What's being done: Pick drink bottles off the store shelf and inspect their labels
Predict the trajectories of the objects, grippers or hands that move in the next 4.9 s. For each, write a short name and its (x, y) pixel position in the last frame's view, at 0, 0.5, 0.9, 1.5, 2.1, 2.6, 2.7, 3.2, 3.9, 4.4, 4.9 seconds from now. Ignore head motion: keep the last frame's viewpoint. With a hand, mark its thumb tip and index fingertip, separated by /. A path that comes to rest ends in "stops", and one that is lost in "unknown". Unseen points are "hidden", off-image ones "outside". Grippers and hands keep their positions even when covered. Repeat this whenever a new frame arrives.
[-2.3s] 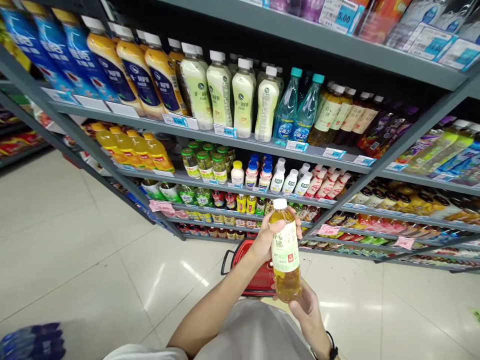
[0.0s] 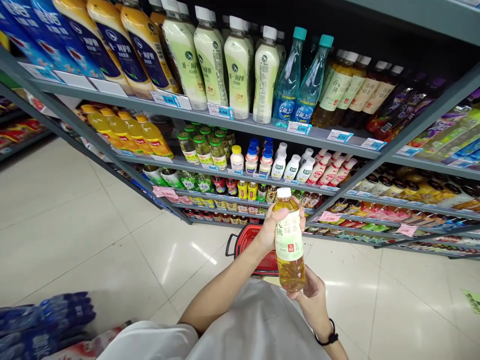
tea bottle with pale green label: (289, 241) (297, 236) (304, 232) (300, 236) (296, 239) (298, 235) (296, 235) (290, 230) (283, 222) (278, 224) (282, 243)
left hand: (288, 211)/(298, 204) (276, 194)/(301, 190) (283, 195)/(299, 188) (267, 195)/(296, 194) (270, 197)/(292, 199) (282, 200)/(290, 204) (282, 199)/(291, 203) (283, 196)/(287, 197) (278, 186)/(283, 191) (273, 188)/(275, 193) (278, 204)/(280, 207)
right hand: (285, 290)/(289, 265) (319, 285)/(291, 274) (329, 263)/(296, 276) (325, 277)/(329, 250) (318, 282)/(327, 265) (327, 266)/(318, 250) (327, 263)/(308, 255) (313, 252)/(289, 259) (304, 245)/(279, 251) (298, 247)/(279, 249) (299, 283)/(286, 266)

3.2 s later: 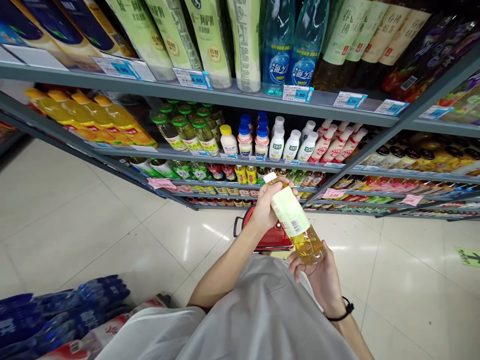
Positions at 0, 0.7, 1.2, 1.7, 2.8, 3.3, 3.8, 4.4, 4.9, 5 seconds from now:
tea bottle with pale green label: (294, 220) (286, 211) (279, 213) (285, 235) outside outside outside outside outside outside
left hand: (283, 183)/(288, 183) (276, 172)/(283, 176) (271, 173)/(273, 179) (277, 193)/(280, 196) outside outside outside (432, 355)/(411, 337) (414, 322)/(428, 331) (409, 319)/(429, 333)
right hand: (320, 240)/(294, 247) (309, 233)/(282, 240) (303, 236)/(283, 238) (307, 276)/(291, 255) outside outside unknown

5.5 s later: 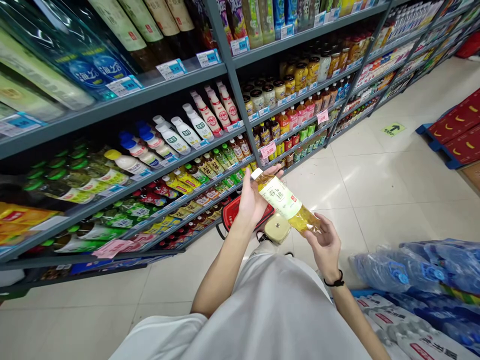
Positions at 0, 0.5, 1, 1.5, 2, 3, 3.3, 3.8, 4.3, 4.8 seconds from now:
tea bottle with pale green label: (288, 203) (287, 202) (281, 199) (274, 199) (246, 181) (231, 151) (243, 134) (237, 130) stops
left hand: (249, 167)/(276, 168) (264, 170)/(275, 168) (258, 163)/(267, 163) (248, 164)/(258, 165) (215, 150)/(229, 153) (203, 125)/(213, 130) (206, 105)/(221, 109) (202, 106)/(218, 99) (187, 107)/(213, 102) (197, 104)/(213, 107)
right hand: (304, 231)/(314, 215) (313, 220)/(298, 227) (297, 233)/(292, 222) (294, 228)/(286, 226) (267, 202)/(265, 207) (257, 156)/(259, 174) (270, 149)/(261, 166) (258, 161)/(263, 153) (261, 159)/(265, 138) (271, 138)/(254, 158)

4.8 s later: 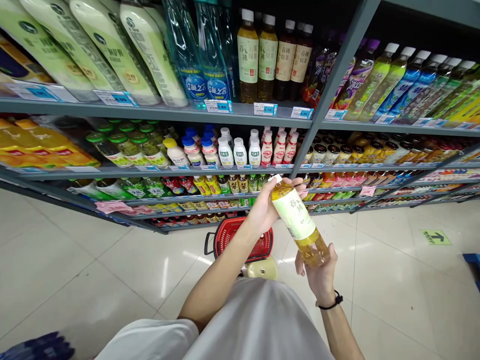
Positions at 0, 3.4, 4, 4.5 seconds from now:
tea bottle with pale green label: (299, 222) (246, 239) stops
tea bottle with pale green label: (247, 60) (248, 56) (254, 62) (271, 219)
left hand: (277, 177)/(290, 185) (259, 83)/(254, 61) (262, 62)/(245, 15) (278, 202)/(265, 189)

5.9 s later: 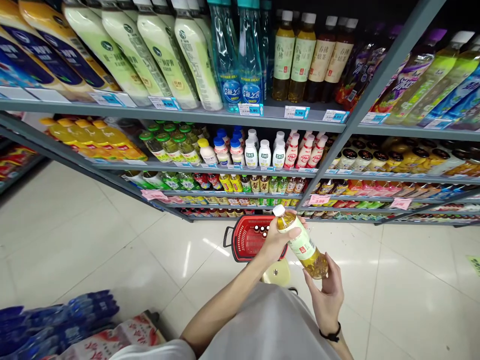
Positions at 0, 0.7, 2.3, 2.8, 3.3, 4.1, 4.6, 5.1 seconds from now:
tea bottle with pale green label: (301, 243) (292, 252) (292, 257) (293, 252) (292, 255) (289, 258) (291, 260) (286, 256)
left hand: (302, 231)/(296, 214) (287, 227)/(292, 208) (276, 208)/(291, 210) (275, 208)/(288, 210) (275, 210)/(285, 212) (276, 212)/(283, 216) (278, 214)/(282, 219) (277, 215)/(279, 219)
right hand: (307, 271)/(324, 254) (293, 296)/(312, 283) unknown

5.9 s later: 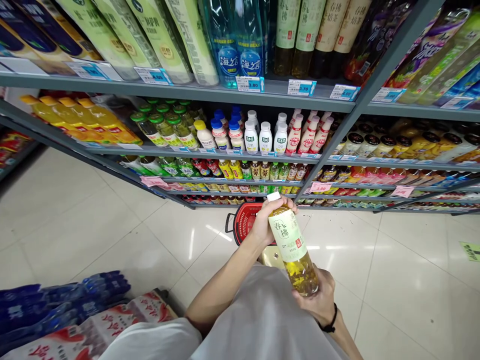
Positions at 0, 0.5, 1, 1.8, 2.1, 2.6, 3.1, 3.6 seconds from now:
tea bottle with pale green label: (291, 245) (293, 248) (291, 246) (290, 246) (287, 245) (275, 240) (258, 232) (260, 227)
left hand: (284, 200)/(285, 207) (284, 203)/(283, 209) (282, 202)/(280, 208) (284, 205)/(282, 210) (282, 203)/(282, 208) (269, 199)/(267, 204) (256, 193)/(255, 199) (262, 188)/(260, 192)

